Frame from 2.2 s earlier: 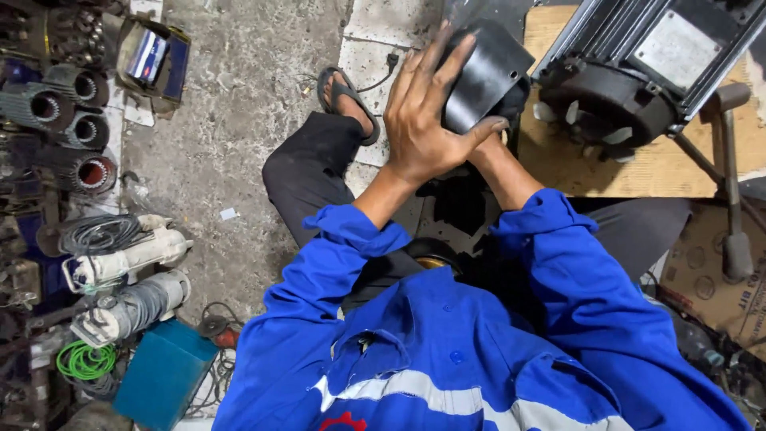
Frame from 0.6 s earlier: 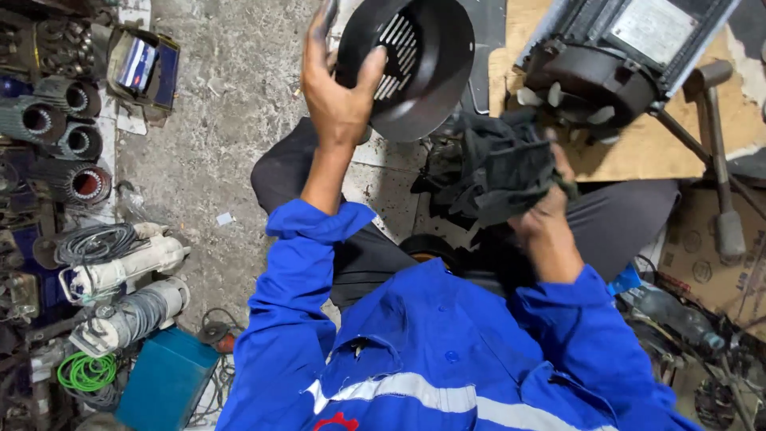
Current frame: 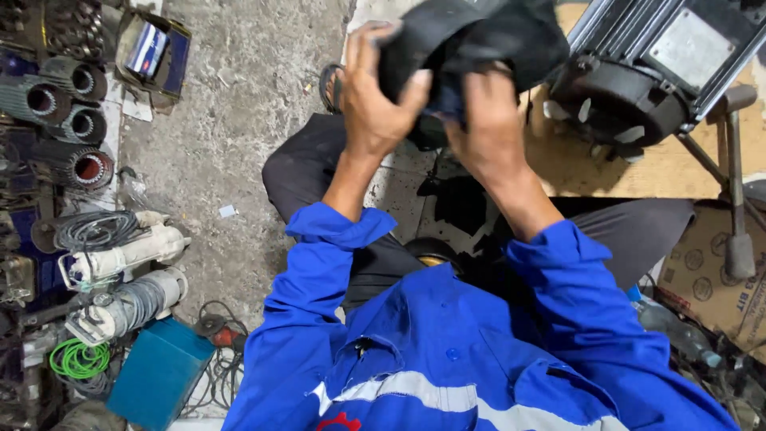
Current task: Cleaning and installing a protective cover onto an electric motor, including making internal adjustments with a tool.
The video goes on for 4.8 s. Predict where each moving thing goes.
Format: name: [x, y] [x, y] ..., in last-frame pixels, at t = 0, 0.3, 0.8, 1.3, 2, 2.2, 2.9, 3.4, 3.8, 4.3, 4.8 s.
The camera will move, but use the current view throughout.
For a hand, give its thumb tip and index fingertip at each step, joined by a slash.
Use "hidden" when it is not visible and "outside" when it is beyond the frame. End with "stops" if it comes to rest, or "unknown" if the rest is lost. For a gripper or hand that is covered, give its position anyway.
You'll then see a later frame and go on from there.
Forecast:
black metal fan cover: [433, 50] [450, 47] [469, 44] [464, 55] [400, 49] [385, 56] [453, 69] [462, 65] [470, 65] [388, 61] [461, 52]
dark green and navy rag bundle: [509, 50] [497, 80] [473, 105] [446, 133] [513, 169] [531, 182] [448, 88] [484, 98] [507, 107] [544, 105] [530, 80]
left hand: [430, 74]/[396, 27] [445, 72]/[415, 16] [458, 80]/[433, 25] [457, 93]/[432, 39] [329, 61]/[337, 50] [309, 73]/[328, 60] [416, 78]/[408, 49] [429, 71]/[419, 45] [434, 81]/[422, 54] [352, 47]/[336, 27] [457, 63]/[441, 25]
right hand: [450, 118]/[466, 71] [442, 85]/[459, 60] [443, 80]/[449, 74] [434, 77]/[438, 66] [502, 176]/[507, 159] [507, 167]/[513, 147] [436, 81]/[447, 68] [439, 140]/[429, 127] [448, 141]/[459, 141] [503, 143]/[513, 97] [452, 95]/[466, 65]

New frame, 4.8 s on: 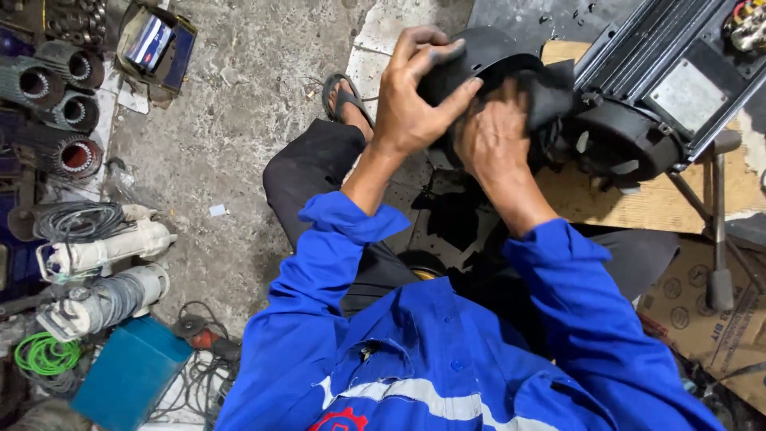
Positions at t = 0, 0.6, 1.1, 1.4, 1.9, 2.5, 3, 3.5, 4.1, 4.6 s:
black metal fan cover: [479, 74] [482, 82] [504, 78] [510, 85] [468, 82] [439, 89] [487, 112] [399, 77] [391, 86] [471, 191]
dark green and navy rag bundle: [539, 105] [462, 160] [462, 158] [534, 151] [448, 146] [512, 131] [456, 184] [495, 132] [520, 27] [543, 16]
left hand: [474, 84]/[461, 47] [467, 92]/[463, 56] [484, 109]/[482, 71] [493, 120]/[489, 77] [434, 102]/[425, 70] [416, 77]/[405, 51] [481, 152]/[472, 108] [354, 91]/[334, 71] [316, 98]/[334, 83] [405, 124]/[406, 130]
right hand: [464, 114]/[479, 86] [438, 144]/[436, 138] [479, 137]/[487, 100] [472, 132]/[481, 111] [469, 139]/[451, 132] [519, 125]/[528, 109] [472, 132]/[479, 120] [527, 115]/[517, 98] [478, 107]/[500, 52] [520, 234]/[511, 232]

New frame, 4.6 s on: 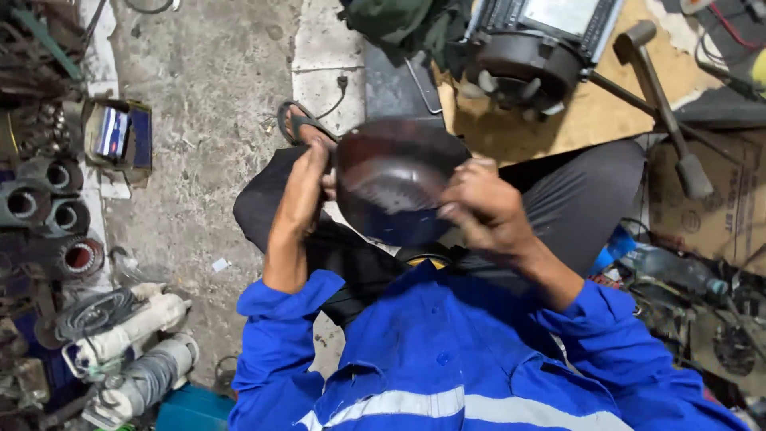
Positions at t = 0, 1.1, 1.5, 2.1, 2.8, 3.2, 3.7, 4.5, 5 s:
black metal fan cover: [401, 180] [496, 157] [535, 186] [727, 99] [730, 72] [672, 61] [665, 44] [677, 35] [677, 35]
dark green and navy rag bundle: [405, 26] [405, 26] [405, 26] [405, 26] [405, 26] [405, 26] outside [441, 83] [342, 127]
left hand: [324, 139]/[337, 144] [428, 117]/[446, 106] [431, 89]/[437, 79] [401, 65]/[411, 48] [402, 86]/[412, 64] [430, 49]/[431, 28] [434, 3]/outside [413, 103]/[385, 105] [364, 134]/[360, 100]
right hand: [445, 204]/[440, 206] [481, 217]/[563, 135] [539, 250]/[598, 161] outside/[761, 124] [736, 110]/outside [712, 83]/[697, 81] [687, 96]/[674, 107] [420, 144]/[486, 72] [330, 148]/[341, 108]

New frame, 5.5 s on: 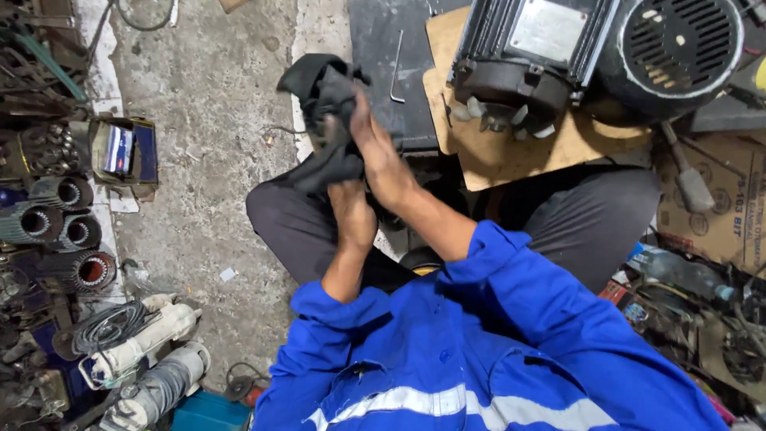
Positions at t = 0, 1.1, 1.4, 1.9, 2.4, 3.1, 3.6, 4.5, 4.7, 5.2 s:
dark green and navy rag bundle: [326, 120] outside outside outside [299, 140] hidden hidden hidden hidden hidden
left hand: [360, 170]/[340, 137] [421, 4]/outside [406, 3]/outside outside [288, 165]/[284, 156] [318, 130]/[311, 118] [430, 5]/[446, 16] outside outside/[487, 8] outside/[488, 21]
right hand: [357, 118]/[344, 83] [621, 99]/[665, 69] [616, 84]/[669, 47] [625, 96]/[688, 56] [644, 79]/[700, 56] [757, 59]/outside [593, 100]/[580, 74] [617, 68]/[579, 53] [605, 66]/[572, 48] [599, 71]/[558, 64]

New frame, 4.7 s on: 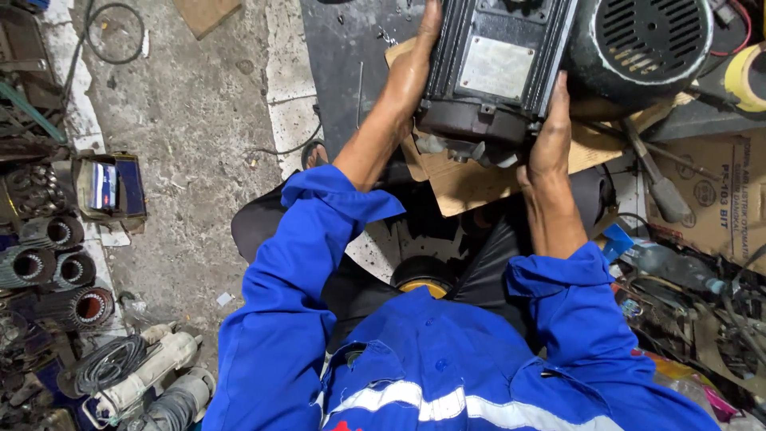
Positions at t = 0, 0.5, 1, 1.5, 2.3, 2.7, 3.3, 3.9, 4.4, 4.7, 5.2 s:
black metal fan cover: [642, 46] [642, 46] [642, 46] [642, 46] [642, 46] [642, 46] [642, 46] [602, 51] [663, 64] [690, 99] [632, 225]
black finned electric motor: [494, 66] [494, 66] [473, 77] [472, 93] [464, 100] [466, 109] [464, 112] [460, 120] stops
left hand: [433, 17]/[444, 26] [436, 24]/[447, 39] [415, 58]/[419, 67] [413, 89]/[414, 92] [396, 92]/[392, 91] [369, 109]/[386, 109] [382, 173]/[410, 168] [375, 171]/[400, 166] [381, 167]/[405, 179] [377, 184]/[383, 183] [488, 238]/[455, 160]
right hand: [566, 81]/[534, 60] [562, 84]/[524, 74] [539, 112]/[503, 108] [533, 125]/[504, 156] [504, 175]/[527, 136] [522, 166]/[534, 123] [512, 171]/[528, 126] [645, 35]/[633, 51] [695, 68]/[666, 53] [711, 112]/[688, 74] [665, 198]/[643, 157]

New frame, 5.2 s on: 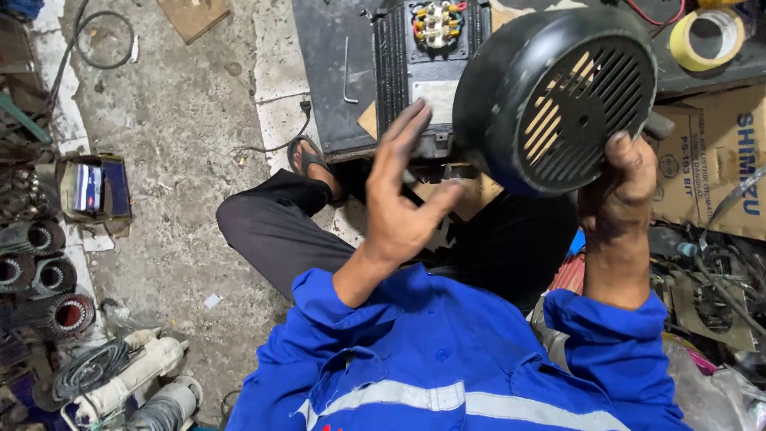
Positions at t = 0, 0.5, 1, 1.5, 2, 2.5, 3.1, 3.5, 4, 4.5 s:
black metal fan cover: [555, 102] [461, 198] [434, 228] [421, 214] [416, 202] [431, 185] [434, 172] stops
left hand: [461, 188]/[424, 116] [415, 262]/[382, 179] [414, 282]/[371, 194] [416, 258]/[383, 186] [417, 243]/[387, 174] [414, 232]/[377, 160] [430, 227]/[373, 143] [427, 223]/[379, 143] stops
right hand: [615, 139]/[595, 109] [503, 255]/[538, 155] [481, 269]/[495, 188] [458, 247]/[475, 181] [460, 240]/[480, 173] [451, 223]/[492, 152] [455, 204]/[495, 141] [460, 201]/[501, 140] [455, 193]/[497, 137] [451, 202]/[497, 139]

